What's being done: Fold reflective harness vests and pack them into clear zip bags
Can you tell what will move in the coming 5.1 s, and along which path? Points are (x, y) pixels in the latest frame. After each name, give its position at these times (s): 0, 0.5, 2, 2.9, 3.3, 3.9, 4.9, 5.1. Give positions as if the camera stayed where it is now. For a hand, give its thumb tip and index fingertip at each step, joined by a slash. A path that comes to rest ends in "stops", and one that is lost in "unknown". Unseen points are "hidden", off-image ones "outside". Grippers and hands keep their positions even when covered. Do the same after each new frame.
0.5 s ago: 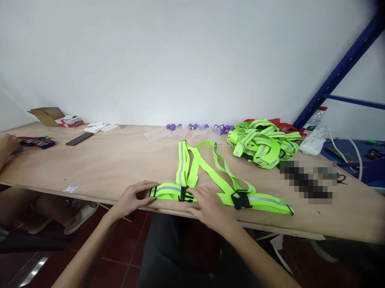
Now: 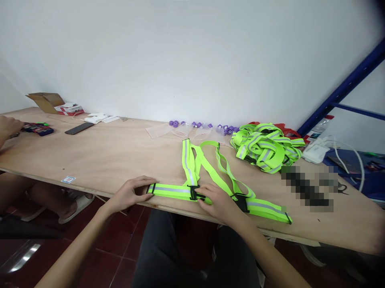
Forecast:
neon green reflective harness vest: (220, 183) (221, 184) (220, 182) (213, 178) stops
left hand: (153, 193)/(159, 182) (177, 202)/(184, 196) (186, 201)/(183, 183) (198, 198)/(199, 189) (204, 202)/(206, 192) (203, 201)/(204, 192) stops
right hand: (200, 198)/(193, 193) (282, 209)/(278, 198) (255, 215)/(251, 193) (231, 204)/(230, 184) stops

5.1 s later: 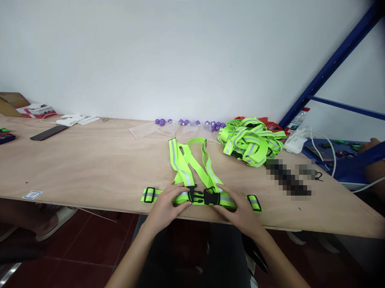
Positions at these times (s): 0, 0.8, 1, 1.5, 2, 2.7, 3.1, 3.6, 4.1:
left hand: (189, 201)/(190, 190) (196, 205)/(194, 185) (198, 204)/(196, 185) (198, 205)/(198, 183) (160, 210)/(164, 192) (165, 204)/(173, 188) (161, 203)/(168, 190) (150, 202)/(158, 189) (155, 195)/(160, 176)
right hand: (216, 202)/(215, 185) (215, 204)/(217, 182) (215, 204)/(217, 181) (215, 203)/(216, 180) (268, 213)/(265, 195) (260, 206)/(256, 193) (270, 197)/(264, 190) (260, 214)/(255, 201) (255, 212)/(249, 196)

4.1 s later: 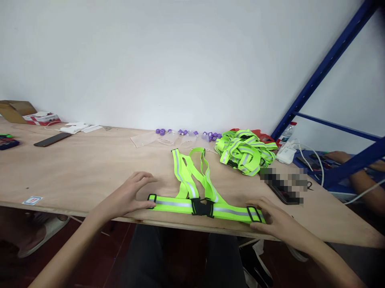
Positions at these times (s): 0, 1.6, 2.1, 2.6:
left hand: (156, 200)/(160, 182) (223, 244)/(239, 231) (222, 229)/(234, 234) (223, 230)/(233, 233)
right hand: (249, 219)/(244, 203) (199, 174)/(210, 175) (201, 153)/(201, 148) (198, 152)/(197, 149)

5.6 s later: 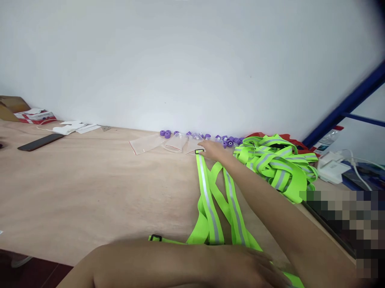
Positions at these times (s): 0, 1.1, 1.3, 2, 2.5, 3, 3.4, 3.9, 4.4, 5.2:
neon green reflective harness vest: (221, 214) (221, 229) (219, 226) (218, 226) (220, 227) (218, 227) (217, 225) (218, 226) (216, 228) (217, 223)
right hand: (200, 151)/(198, 146) (228, 193)/(221, 179) (276, 248)/(262, 218) outside/(286, 260) outside/(289, 263) outside/(284, 270) outside/(291, 282) outside outside outside/(276, 262)

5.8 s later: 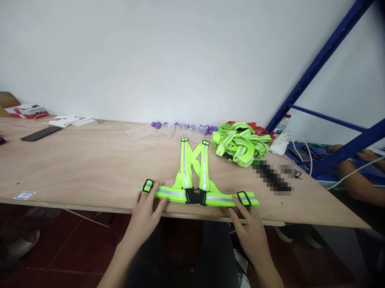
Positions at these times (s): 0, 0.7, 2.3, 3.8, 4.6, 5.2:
left hand: (164, 197)/(161, 180) (164, 200)/(159, 181) (229, 220)/(227, 192) (198, 212)/(200, 192) (211, 228)/(213, 198) (213, 226)/(214, 197)
right hand: (231, 209)/(232, 195) (188, 216)/(183, 201) unknown

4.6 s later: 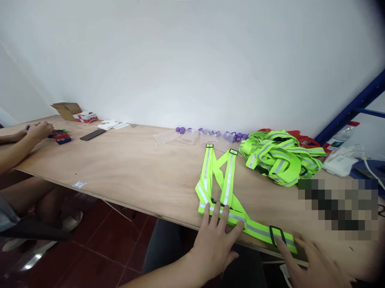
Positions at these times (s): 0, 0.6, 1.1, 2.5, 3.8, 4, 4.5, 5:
neon green reflective harness vest: (220, 192) (221, 195) (222, 193) (223, 186) stops
left hand: (242, 257)/(245, 221) (244, 255)/(247, 219) (252, 244)/(252, 216) (222, 242)/(231, 239) (229, 220)/(225, 204) (225, 204)/(222, 201) (222, 206)/(222, 193) (226, 210)/(228, 195)

